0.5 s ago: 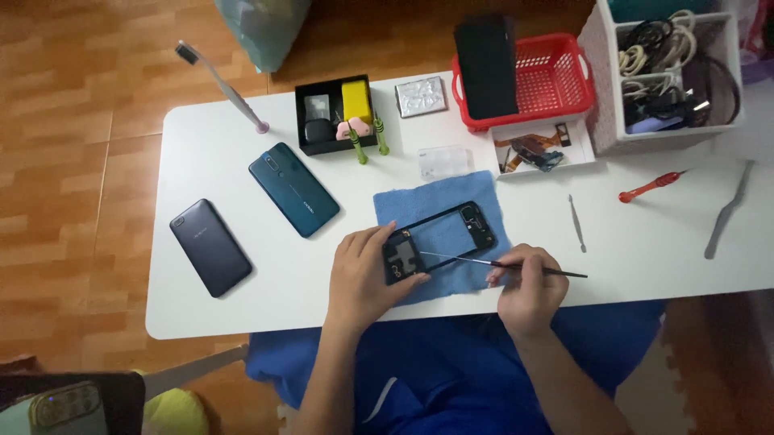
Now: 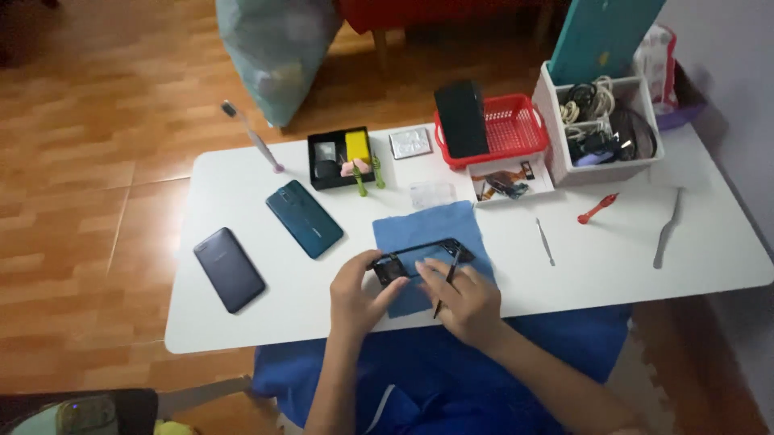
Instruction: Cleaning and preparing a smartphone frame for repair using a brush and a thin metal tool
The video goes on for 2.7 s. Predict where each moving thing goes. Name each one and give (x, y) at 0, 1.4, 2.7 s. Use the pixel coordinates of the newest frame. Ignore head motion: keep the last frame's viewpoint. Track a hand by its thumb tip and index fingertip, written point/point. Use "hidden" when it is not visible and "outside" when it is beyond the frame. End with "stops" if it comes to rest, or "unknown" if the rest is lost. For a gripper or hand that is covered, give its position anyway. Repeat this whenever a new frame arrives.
black smartphone frame: (422, 260) (495, 109) (497, 98)
thin black-handled brush: (446, 285) hidden (568, 213)
left hand: (404, 279)/(378, 250) (395, 266)/(386, 259) (391, 260)/(385, 257)
right hand: (430, 283)/(416, 268) (517, 163)/(515, 121) (565, 234)/(575, 207)

